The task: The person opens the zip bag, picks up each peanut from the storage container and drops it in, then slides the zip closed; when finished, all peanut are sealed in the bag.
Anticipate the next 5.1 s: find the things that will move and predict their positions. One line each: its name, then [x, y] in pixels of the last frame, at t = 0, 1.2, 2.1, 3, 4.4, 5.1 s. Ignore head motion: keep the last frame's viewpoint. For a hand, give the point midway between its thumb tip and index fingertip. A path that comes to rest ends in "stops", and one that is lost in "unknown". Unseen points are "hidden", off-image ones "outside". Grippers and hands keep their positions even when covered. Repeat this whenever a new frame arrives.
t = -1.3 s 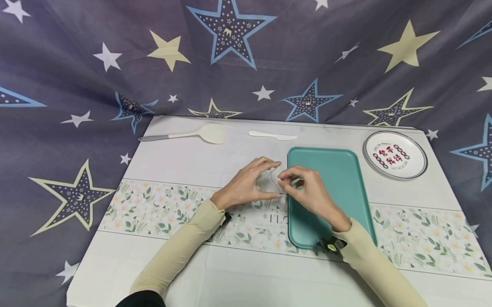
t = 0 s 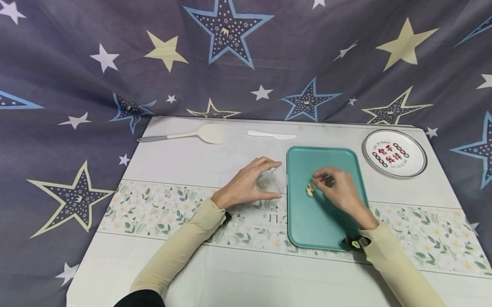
peanut: [311, 187] [313, 185] [297, 176] [282, 179] hidden hidden
right hand: [309, 179] [307, 184] [291, 176] [275, 180] [306, 183] [303, 190]

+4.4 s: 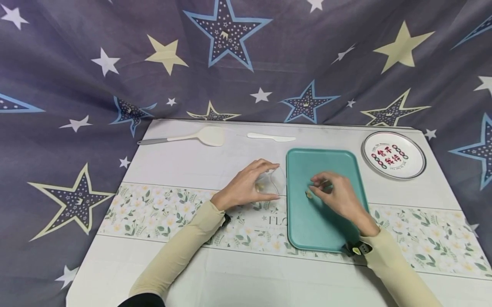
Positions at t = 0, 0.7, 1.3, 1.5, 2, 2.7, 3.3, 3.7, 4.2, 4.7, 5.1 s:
peanut: [309, 194] [308, 193] [306, 191] [304, 190] [299, 183] [281, 180] hidden hidden hidden hidden hidden
right hand: [306, 185] [302, 192] [301, 193] [300, 192] [293, 184] [275, 181] [273, 185] [283, 177] [282, 179] [279, 177] [273, 178]

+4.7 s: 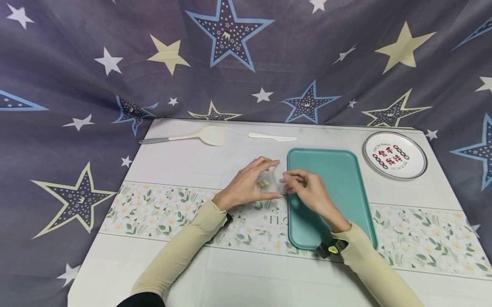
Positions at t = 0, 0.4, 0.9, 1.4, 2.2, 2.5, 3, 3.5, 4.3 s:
clear zip bag with peanuts: [270, 182] [271, 184] [268, 191] [266, 193] [262, 196] stops
left hand: [275, 178] [277, 180] [270, 168] [265, 171] [250, 172] [248, 171] [246, 171] stops
right hand: [280, 176] [275, 177] [277, 176] [274, 174] [257, 174] [253, 173] [248, 171] [248, 172] [251, 174]

